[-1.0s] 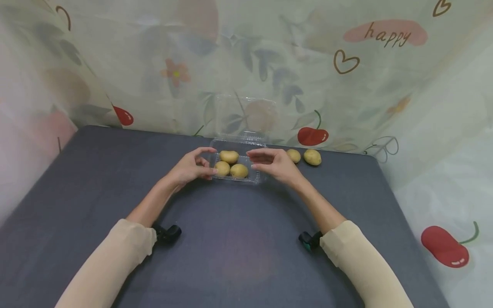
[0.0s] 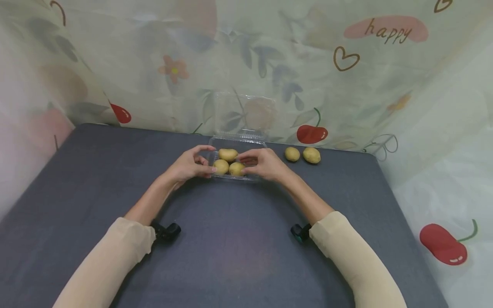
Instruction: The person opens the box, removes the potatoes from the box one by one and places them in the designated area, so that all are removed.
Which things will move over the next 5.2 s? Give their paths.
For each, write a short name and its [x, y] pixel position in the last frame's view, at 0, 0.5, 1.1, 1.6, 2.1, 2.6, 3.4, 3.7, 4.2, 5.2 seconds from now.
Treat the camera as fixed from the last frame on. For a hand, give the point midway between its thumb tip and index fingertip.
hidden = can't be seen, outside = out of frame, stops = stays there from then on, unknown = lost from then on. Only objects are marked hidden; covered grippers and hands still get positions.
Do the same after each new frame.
oval yellow potato: [236, 169] [236, 169] [235, 170] [237, 165] [239, 161] [249, 159] [266, 158] [273, 159] [285, 160] [295, 166]
right hand: [240, 165] [232, 169] [230, 169] [231, 163] [234, 160] [243, 158] [260, 158] [267, 159] [279, 159] [291, 164]

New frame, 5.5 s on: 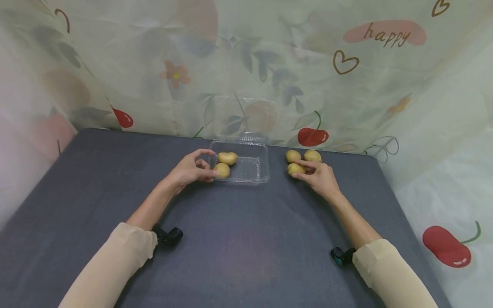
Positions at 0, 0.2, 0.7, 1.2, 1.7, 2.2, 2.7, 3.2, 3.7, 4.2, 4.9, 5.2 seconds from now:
right hand: [292, 168] [293, 168] [292, 168] [295, 165] [294, 159] [281, 155] [267, 152] [252, 152] [242, 147] [234, 151] [227, 157] [225, 157]

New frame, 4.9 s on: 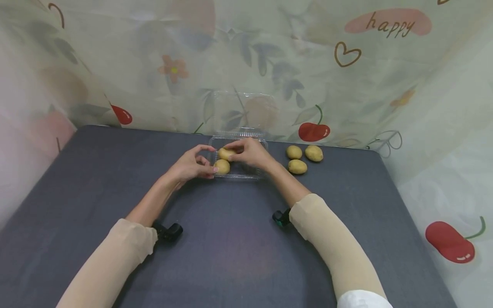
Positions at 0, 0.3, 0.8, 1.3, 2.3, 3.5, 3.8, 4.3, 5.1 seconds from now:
elongated yellow potato: [227, 154] [226, 154] [226, 153] [228, 152] [242, 146] [264, 145] [271, 145] [280, 149] [301, 155]
right hand: [227, 153] [225, 154] [225, 153] [226, 151] [240, 146] [263, 145] [270, 145] [280, 149] [299, 153]

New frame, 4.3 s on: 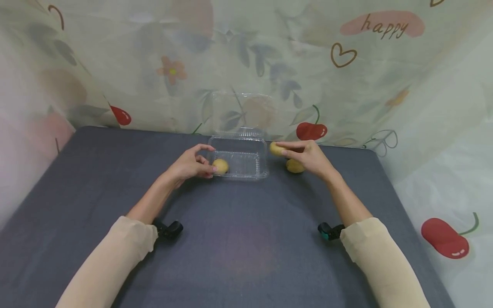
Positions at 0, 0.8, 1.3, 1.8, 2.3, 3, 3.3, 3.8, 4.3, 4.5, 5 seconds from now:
elongated yellow potato: [278, 149] [298, 154] [307, 156] [313, 160] [313, 163] [313, 167] stops
right hand: [278, 149] [297, 153] [305, 156] [311, 160] [311, 162] [312, 165] [313, 163] [315, 158] [310, 153] [303, 152] [288, 150]

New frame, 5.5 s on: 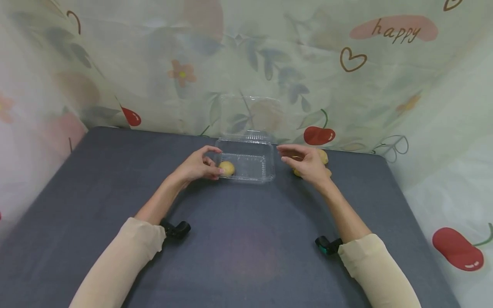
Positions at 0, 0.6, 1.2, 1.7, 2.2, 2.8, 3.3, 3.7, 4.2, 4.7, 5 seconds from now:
round yellow potato: [226, 169] [226, 169] [226, 169] [226, 169] [226, 169] [227, 168] [227, 168] [228, 163] [233, 158] [242, 154] [250, 150]
right hand: [279, 154] [263, 157] [248, 159] [238, 159] [232, 161] [228, 165] [226, 166] [228, 162] [232, 158] [240, 153] [248, 150]

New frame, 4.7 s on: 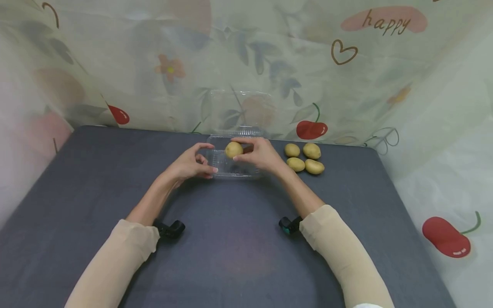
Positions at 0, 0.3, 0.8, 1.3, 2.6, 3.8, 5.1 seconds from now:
round yellow potato: [234, 151] [242, 147] [251, 145] [263, 146] [296, 150] [323, 155] [328, 160]
right hand: [232, 150] [240, 147] [250, 145] [260, 145] [293, 148] [317, 152] [325, 157]

